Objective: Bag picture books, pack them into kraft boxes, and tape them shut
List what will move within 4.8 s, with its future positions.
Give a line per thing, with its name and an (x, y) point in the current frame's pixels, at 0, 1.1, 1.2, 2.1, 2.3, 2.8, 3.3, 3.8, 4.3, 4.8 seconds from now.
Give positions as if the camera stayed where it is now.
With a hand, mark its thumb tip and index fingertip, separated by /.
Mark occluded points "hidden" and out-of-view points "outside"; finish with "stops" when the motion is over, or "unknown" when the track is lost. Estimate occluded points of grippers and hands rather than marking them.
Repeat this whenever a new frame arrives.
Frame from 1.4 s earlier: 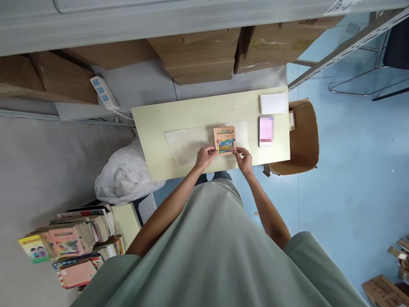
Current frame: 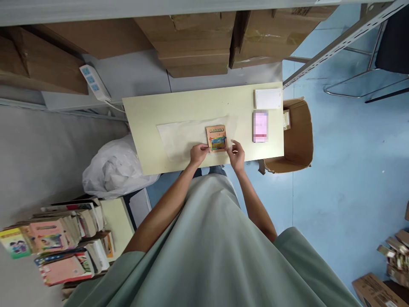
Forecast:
small orange picture book: (217, 138) (216, 138) (216, 138) (212, 136) (209, 138) (198, 140) (196, 139) (201, 137) (201, 137) (181, 136)
translucent white foam wrap: (197, 143) (195, 138) (194, 138) (184, 137) (180, 139) (180, 141) (182, 138) (189, 138) (190, 135) (175, 133)
left hand: (210, 148)/(210, 148) (217, 148)/(216, 144) (224, 146)/(216, 143) (217, 148)/(219, 149) (211, 150)/(214, 151) (198, 153)/(199, 154) (191, 149)/(188, 144) (196, 145)/(195, 135) (194, 145)/(194, 135) (189, 153)/(178, 137)
right hand: (227, 147)/(229, 141) (222, 123)/(225, 118) (221, 123)/(224, 118) (222, 130)/(216, 129) (216, 131)/(213, 126) (198, 128)/(203, 127) (200, 126)/(202, 122) (208, 139)/(212, 135) (208, 136)/(210, 133) (178, 144)/(178, 138)

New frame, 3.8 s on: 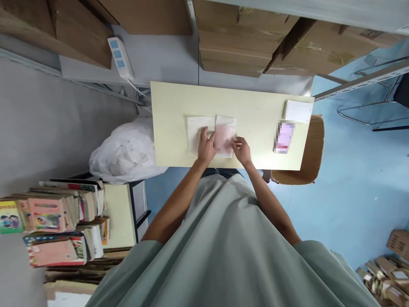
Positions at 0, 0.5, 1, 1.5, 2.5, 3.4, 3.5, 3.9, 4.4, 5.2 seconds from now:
small orange picture book: (224, 137) (225, 137) (205, 132) (203, 135) (177, 116) (170, 114) stops
translucent white foam wrap: (213, 136) (216, 133) (202, 128) (201, 130) (177, 116) (170, 114) stops
left hand: (216, 144)/(216, 133) (215, 144)/(216, 133) (208, 151)/(200, 132) (199, 152)/(191, 133) (170, 125)/(170, 123) (144, 177)/(144, 171) (139, 189)/(138, 182) (117, 251)/(119, 240) (127, 295)/(99, 300) outside
right hand: (231, 141)/(234, 137) (232, 137)/(234, 134) (201, 140)/(201, 134) (196, 142)/(194, 138) (188, 128)/(189, 122) (174, 164)/(167, 160) (168, 175)/(160, 171) (155, 222)/(144, 218) (142, 283)/(136, 277) outside

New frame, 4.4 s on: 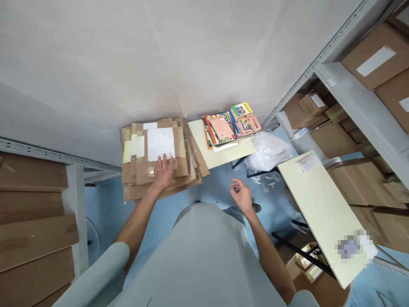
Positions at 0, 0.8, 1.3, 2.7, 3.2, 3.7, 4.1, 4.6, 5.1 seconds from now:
kraft box with white labels: (155, 149) (146, 127) (273, 175) (348, 203) (345, 195) (343, 197) (359, 196) (353, 196) (351, 197)
left hand: (178, 177)/(174, 157) (123, 135)/(125, 133) (263, 163)/(255, 159) (336, 183)/(329, 183) (336, 183)/(325, 175) (331, 185)/(327, 174) (348, 193)/(347, 176) (349, 185)/(340, 182) (346, 184)/(341, 182)
right hand: (233, 187)/(231, 180) (224, 182)/(224, 176) (301, 200)/(302, 196) (370, 222)/(355, 215) (364, 210)/(356, 210) (363, 209)/(360, 210) (373, 216)/(375, 212) (369, 213)/(359, 211) (363, 212)/(355, 210)

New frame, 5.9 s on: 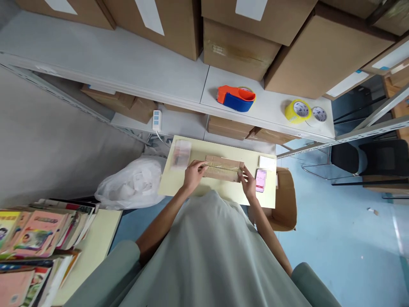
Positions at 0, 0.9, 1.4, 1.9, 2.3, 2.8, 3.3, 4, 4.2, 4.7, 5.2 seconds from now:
kraft box with white labels: (222, 169) (219, 176) (219, 176) (219, 176) (219, 176) (219, 176) (219, 176) (219, 176) (219, 176) (214, 175) (219, 177)
orange and blue tape dispenser: (236, 98) (236, 98) (236, 98) (235, 98) (227, 132) (209, 161) (202, 166) (208, 186) (215, 190) (202, 169) (201, 172)
left hand: (206, 167)/(208, 164) (205, 173)/(206, 170) (211, 145)/(213, 142) (203, 114)/(207, 109) (185, 140)/(187, 130) (180, 165)/(186, 158) (177, 167)/(181, 166) (192, 178)/(195, 182) (190, 177)/(193, 180) (203, 170)/(202, 172) (209, 173)/(209, 171)
right hand: (240, 172)/(240, 167) (237, 179)/(236, 172) (239, 147)/(241, 137) (233, 106)/(239, 96) (224, 144)/(230, 132) (218, 172)/(220, 165) (213, 178)/(211, 167) (204, 189)/(218, 186) (214, 190)/(228, 193) (196, 168)/(217, 171) (197, 171)/(214, 174)

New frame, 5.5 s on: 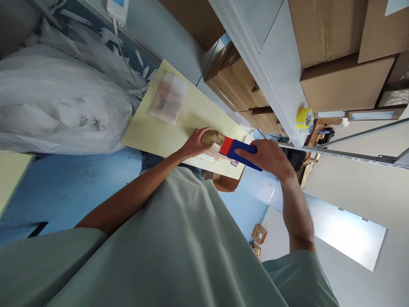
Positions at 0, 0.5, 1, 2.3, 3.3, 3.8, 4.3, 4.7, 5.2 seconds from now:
kraft box with white labels: (211, 146) (213, 146) (217, 147) (220, 152) (211, 152) (213, 154) (213, 155) (213, 153) (213, 147)
orange and blue tape dispenser: (239, 152) (242, 156) (245, 159) (249, 166) (243, 168) (240, 171) (233, 167) (235, 164) (230, 160)
left hand: (210, 147)/(209, 128) (212, 146)/(216, 139) (207, 147)/(211, 138) (210, 138)/(207, 138) (199, 139)/(196, 137) (202, 140)/(200, 139) (203, 143)/(199, 142) (203, 142)/(199, 142) (202, 133)/(200, 135)
right hand: (234, 149)/(250, 158) (239, 155)/(253, 161) (242, 156)/(250, 162) (248, 165)/(249, 168) (244, 168)/(244, 171) (241, 171)/(241, 174) (234, 169)/(235, 170) (233, 166)/(234, 168) (231, 160)/(232, 161)

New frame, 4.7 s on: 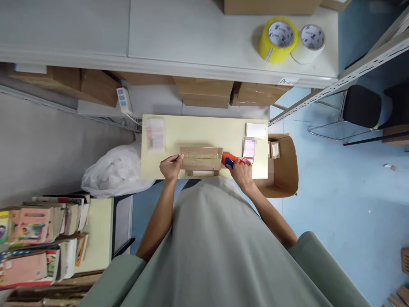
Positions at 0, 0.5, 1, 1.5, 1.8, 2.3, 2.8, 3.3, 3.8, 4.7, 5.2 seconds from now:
kraft box with white labels: (201, 160) (194, 155) (193, 157) (193, 157) (193, 157) (198, 154) (197, 154) (197, 131) (199, 147) (200, 143) (197, 141)
orange and blue tape dispenser: (232, 161) (223, 159) (212, 75) (180, 33) (184, 31) stops
left hand: (181, 154)/(181, 156) (174, 147)/(174, 150) (161, 87)/(163, 78) (157, 75)/(162, 68) (166, 132)/(166, 127) (190, 153)/(181, 152) (182, 152)/(179, 159) (176, 152)/(178, 145) (173, 154)/(176, 147) (178, 149)/(173, 145) (190, 151)/(190, 142)
right hand: (229, 165)/(236, 166) (223, 159)/(229, 159) (213, 88)/(222, 81) (185, 41)/(187, 24) (209, 99)/(217, 87) (206, 156)/(216, 152) (214, 151)/(215, 152) (218, 149)/(220, 148) (222, 153)/(220, 152) (216, 149)/(219, 151) (208, 140)/(203, 137)

